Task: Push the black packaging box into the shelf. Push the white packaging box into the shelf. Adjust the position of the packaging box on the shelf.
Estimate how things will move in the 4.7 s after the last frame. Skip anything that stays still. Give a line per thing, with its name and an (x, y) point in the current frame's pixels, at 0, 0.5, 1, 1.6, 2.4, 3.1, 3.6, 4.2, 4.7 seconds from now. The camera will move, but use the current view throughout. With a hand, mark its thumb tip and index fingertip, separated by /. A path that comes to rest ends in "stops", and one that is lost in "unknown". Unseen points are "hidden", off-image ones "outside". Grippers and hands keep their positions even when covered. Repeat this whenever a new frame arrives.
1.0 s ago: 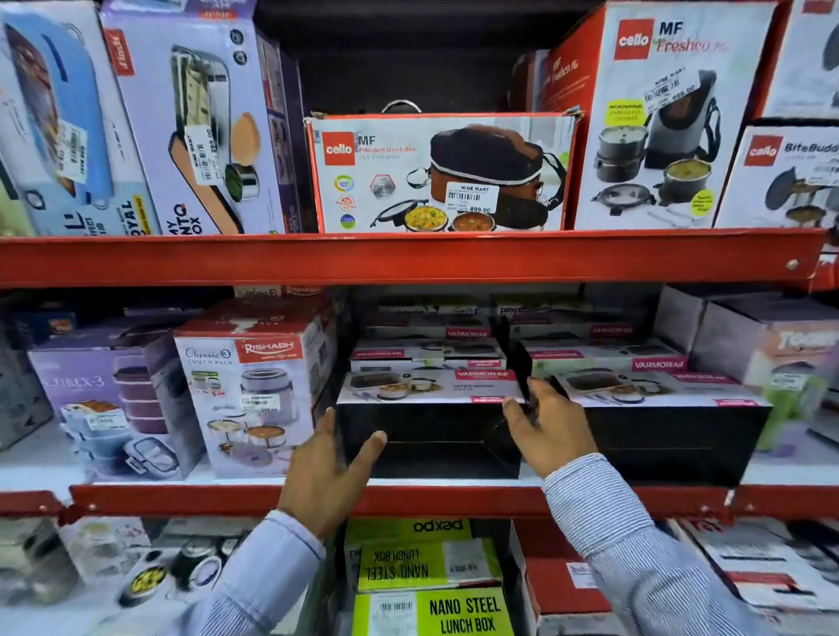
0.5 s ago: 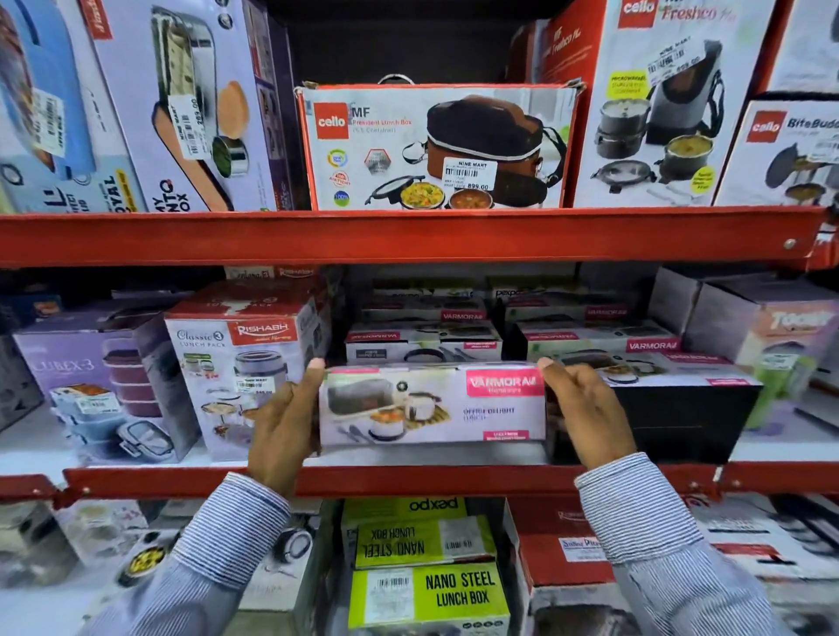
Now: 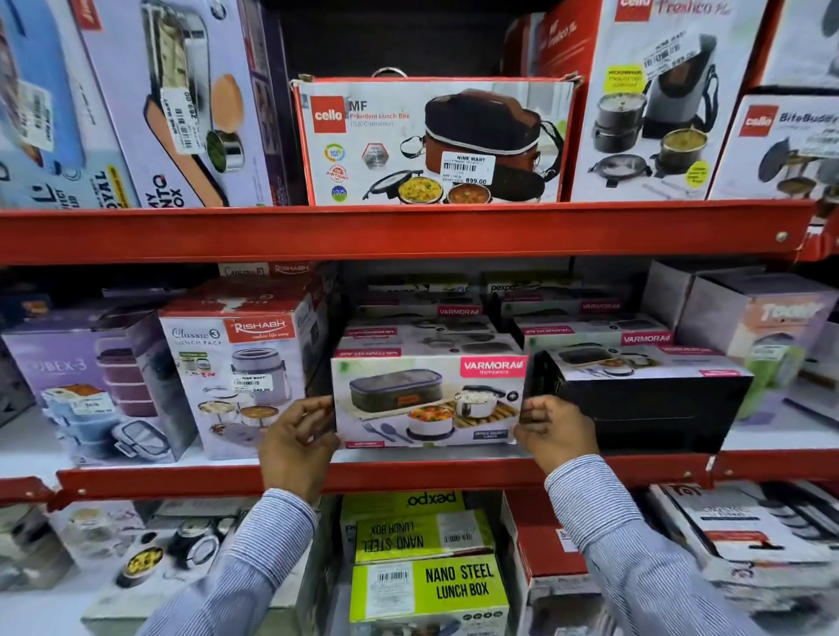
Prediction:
Varmora lunch box carton: (649, 400) (649, 400) (654, 403) (697, 377) (625, 399) (633, 406) stops
left hand: (339, 446)/(334, 406) (325, 429)/(327, 416) (582, 416)/(545, 384) (634, 352)/(600, 378) (559, 439)/(542, 410) (568, 436)/(546, 412) (542, 456)/(526, 426) (353, 464)/(318, 431) (356, 448)/(332, 408)
right hand: (512, 435)/(517, 413) (543, 449)/(540, 432) (741, 406)/(755, 391) (804, 361)/(773, 365) (706, 432)/(707, 408) (722, 441)/(718, 419) (747, 435)/(753, 407) (501, 460)/(524, 418) (497, 458)/(516, 414)

